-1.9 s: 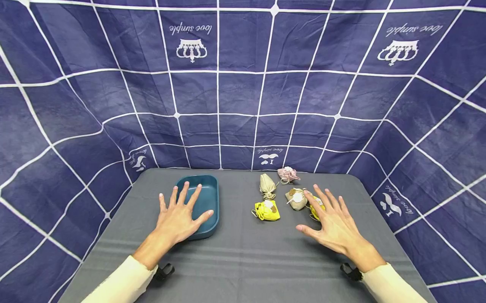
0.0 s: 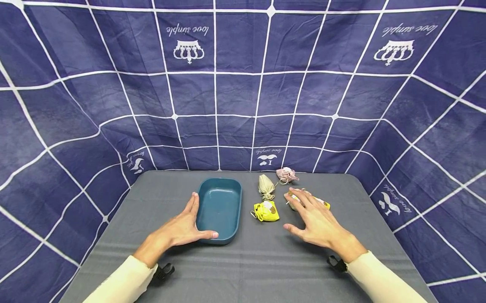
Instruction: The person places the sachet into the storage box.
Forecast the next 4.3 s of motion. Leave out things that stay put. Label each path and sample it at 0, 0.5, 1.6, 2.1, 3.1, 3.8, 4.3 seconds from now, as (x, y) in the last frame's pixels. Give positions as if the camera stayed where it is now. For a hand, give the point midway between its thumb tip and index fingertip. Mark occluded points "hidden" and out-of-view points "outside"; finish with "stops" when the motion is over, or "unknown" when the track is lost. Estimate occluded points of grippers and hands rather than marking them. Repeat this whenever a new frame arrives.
teal plastic storage box: (219, 210) (225, 211) (232, 211) stops
yellow drawstring sachet: (267, 212) (267, 212) (267, 212) (265, 212) (267, 197) (239, 186) (224, 188)
left hand: (202, 216) (207, 220) (216, 219) stops
right hand: (283, 213) (269, 217) (263, 214) (261, 214) (264, 198) (234, 187) (219, 188)

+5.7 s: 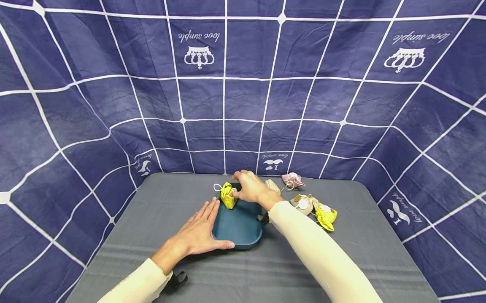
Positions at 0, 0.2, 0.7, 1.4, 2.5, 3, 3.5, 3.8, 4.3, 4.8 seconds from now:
right hand: (228, 188) (233, 186) (255, 178) (269, 191) (266, 195) (268, 193) (267, 198) (266, 199) (268, 196) (269, 187)

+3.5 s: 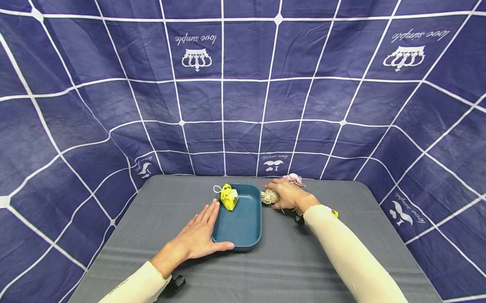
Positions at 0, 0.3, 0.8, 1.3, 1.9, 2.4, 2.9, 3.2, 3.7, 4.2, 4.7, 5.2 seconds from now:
beige drawstring sachet: (270, 196) (270, 197) (272, 193) (275, 185) (262, 181) (248, 185) (243, 191) (242, 194) (244, 197) (246, 199) stops
right hand: (266, 199) (266, 200) (268, 197) (269, 189) (255, 184) (241, 188) (237, 193) (236, 196) (241, 200) (241, 193) (245, 191) (260, 188)

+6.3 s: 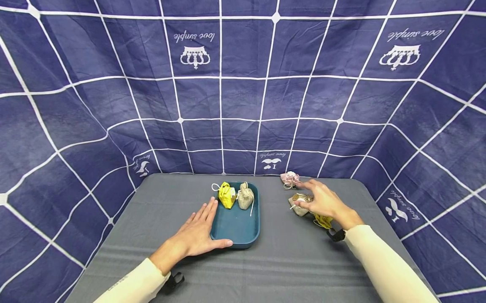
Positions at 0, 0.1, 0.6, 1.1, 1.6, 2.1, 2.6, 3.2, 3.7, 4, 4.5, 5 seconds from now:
yellow drawstring sachet: (323, 220) (323, 220) (325, 215) (325, 218) (319, 219) (308, 211) (292, 204) (260, 194) (241, 193) (231, 198) (223, 204) (222, 209)
right hand: (295, 195) (297, 197) (316, 215) (324, 223) (320, 225) (309, 216) (291, 209) (259, 198) (238, 197) (228, 200) (221, 206) (220, 213)

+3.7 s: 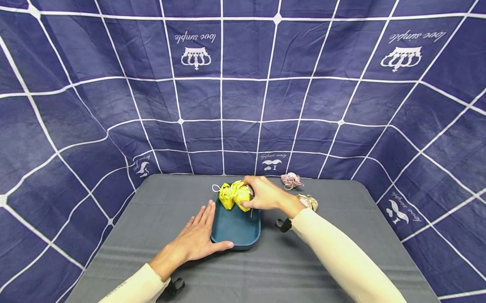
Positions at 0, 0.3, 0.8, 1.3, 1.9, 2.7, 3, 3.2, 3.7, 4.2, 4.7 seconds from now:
yellow drawstring sachet: (242, 194) (232, 200) (223, 205) (222, 211) stops
right hand: (239, 198) (228, 201) (221, 208) (220, 215) (231, 202) (267, 192) (279, 192) (284, 193) (295, 200) (300, 209) (297, 208)

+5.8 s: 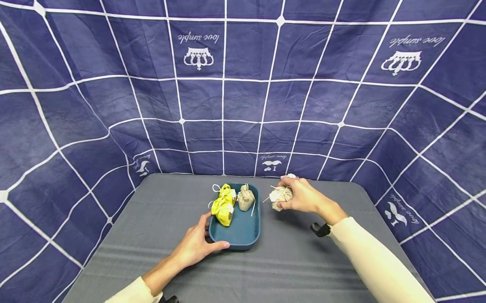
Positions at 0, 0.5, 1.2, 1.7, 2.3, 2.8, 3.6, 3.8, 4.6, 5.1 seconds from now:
beige drawstring sachet: (281, 198) (263, 195) (246, 201) (245, 210) (249, 218) stops
pink drawstring sachet: (289, 177) (289, 177) (289, 177) (289, 177) (289, 177) (289, 177) (289, 177) (289, 178) (288, 182) (288, 188)
right hand: (277, 199) (259, 196) (241, 202) (243, 209) (247, 204) (261, 195) (284, 183) (286, 181) (284, 187) (285, 192)

